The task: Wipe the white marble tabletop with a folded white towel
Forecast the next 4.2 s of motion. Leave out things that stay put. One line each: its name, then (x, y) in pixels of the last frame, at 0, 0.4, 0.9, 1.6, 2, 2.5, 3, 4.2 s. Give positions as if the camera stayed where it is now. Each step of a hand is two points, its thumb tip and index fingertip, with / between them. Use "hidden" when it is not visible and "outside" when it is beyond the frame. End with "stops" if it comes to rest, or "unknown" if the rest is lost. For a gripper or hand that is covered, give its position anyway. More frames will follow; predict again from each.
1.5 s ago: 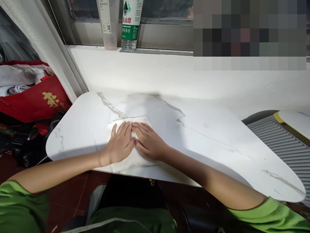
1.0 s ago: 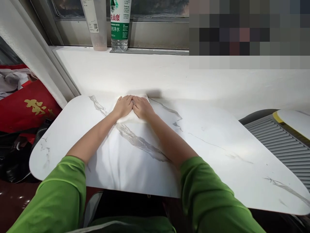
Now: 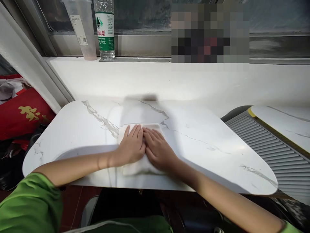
folded white towel: (142, 149) (142, 115) (155, 139) (172, 123) (171, 125) (206, 162) (199, 124) (168, 157)
left hand: (143, 140)/(143, 129) (143, 110)/(143, 105) (157, 133)/(154, 122) (175, 118)/(173, 111) (172, 119)/(171, 113) (212, 157)/(207, 143) (201, 117)/(198, 111) (170, 150)/(169, 137)
right hand: (145, 145)/(138, 134) (145, 112)/(140, 109) (158, 136)/(150, 126) (177, 120)/(170, 114) (174, 122)/(169, 116) (217, 160)/(205, 149) (204, 121)/(195, 115) (173, 153)/(165, 140)

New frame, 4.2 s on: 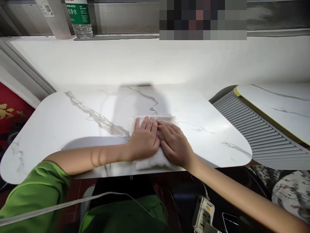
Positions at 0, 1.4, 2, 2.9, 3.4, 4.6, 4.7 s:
folded white towel: (155, 142) (131, 144) (125, 98) (105, 131) (103, 102) (79, 106) (80, 103)
left hand: (156, 136)/(156, 122) (130, 137)/(132, 124) (121, 93)/(125, 92) (102, 128)/(106, 117) (99, 99)/(103, 94) (73, 102)/(79, 98) (75, 99)/(81, 96)
right hand: (160, 138)/(152, 127) (134, 140)/(128, 130) (127, 94)/(122, 91) (106, 130)/(103, 122) (103, 100)/(100, 97) (77, 103)/(75, 99) (79, 99)/(77, 96)

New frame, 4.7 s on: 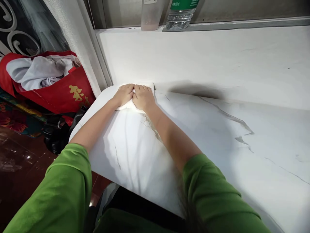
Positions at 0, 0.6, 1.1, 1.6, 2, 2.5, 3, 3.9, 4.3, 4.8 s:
folded white towel: (134, 98) (97, 139) (114, 104) (122, 101) (126, 153) (145, 117) (157, 101) (186, 129) (194, 113) (243, 195)
left hand: (131, 93)/(137, 90) (95, 132)/(101, 120) (111, 100)/(117, 95) (122, 97)/(126, 91) (126, 148)/(130, 132) (144, 115)/(148, 105) (157, 96)/(162, 90) (188, 123)/(193, 114) (194, 106)/(199, 101) (252, 195)/(252, 167)
right hand: (136, 94)/(133, 90) (94, 137)/(98, 122) (114, 102)/(113, 96) (123, 98)/(123, 93) (126, 152)/(126, 135) (148, 116)/(143, 108) (162, 97)/(158, 93) (196, 127)/(184, 119) (200, 109)/(191, 103) (264, 202)/(241, 172)

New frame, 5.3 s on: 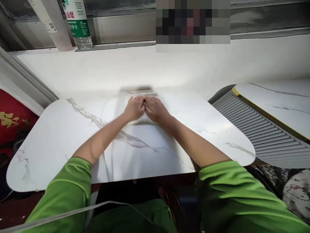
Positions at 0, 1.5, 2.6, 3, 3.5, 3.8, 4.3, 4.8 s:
folded white towel: (144, 108) (159, 102) (191, 103) (182, 93) (185, 129) (180, 143) (154, 103) (152, 109)
left hand: (143, 104)/(146, 99) (160, 97)/(162, 92) (193, 100)/(194, 95) (182, 89)/(184, 86) (193, 126)/(191, 115) (183, 142)/(182, 127) (154, 100)/(156, 94) (150, 105)/(151, 98)
right hand: (146, 106)/(141, 102) (163, 99)/(157, 95) (197, 101)/(190, 97) (184, 89)/(181, 86) (195, 130)/(186, 116) (188, 144)/(178, 130) (157, 100)/(151, 96) (154, 106)/(148, 100)

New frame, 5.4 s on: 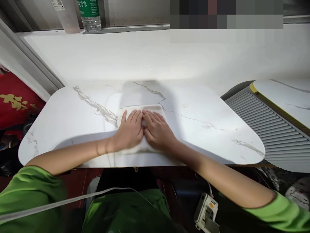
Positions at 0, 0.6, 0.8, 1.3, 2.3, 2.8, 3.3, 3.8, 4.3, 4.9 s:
folded white towel: (142, 129) (137, 92) (135, 101) (122, 143) (109, 106) (83, 146) (97, 99) (85, 112) (47, 147) (70, 103)
left hand: (141, 125)/(143, 115) (134, 88)/(138, 84) (133, 98)/(136, 91) (120, 140)/(126, 126) (106, 104)/(109, 97) (78, 143)/(84, 129) (95, 95)/(100, 89) (83, 109)/(87, 99) (41, 144)/(50, 129) (68, 101)/(73, 94)
right hand: (145, 127)/(139, 118) (138, 90)/(134, 86) (137, 99)/(132, 94) (124, 143)/(118, 131) (110, 105)/(106, 100) (80, 145)/(80, 133) (97, 95)/(96, 91) (84, 109)/(85, 100) (40, 148)/(45, 132) (69, 100)/(69, 95)

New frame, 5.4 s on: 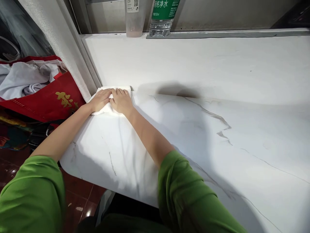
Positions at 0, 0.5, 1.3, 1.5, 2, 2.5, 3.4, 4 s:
folded white towel: (111, 101) (95, 145) (128, 111) (134, 102) (137, 119) (146, 170) (154, 102) (163, 135)
left hand: (111, 98)/(115, 92) (93, 142)/(100, 126) (127, 108)/(131, 100) (132, 99)/(138, 93) (136, 116)/(140, 106) (145, 167)/(150, 147) (153, 98)/(156, 91) (163, 134)/(164, 120)
right hand: (112, 98)/(113, 91) (93, 145)/(97, 128) (131, 109)/(128, 102) (137, 100)/(134, 95) (140, 117)/(137, 110) (149, 169)/(144, 152) (159, 98)/(153, 95) (169, 136)/(161, 126)

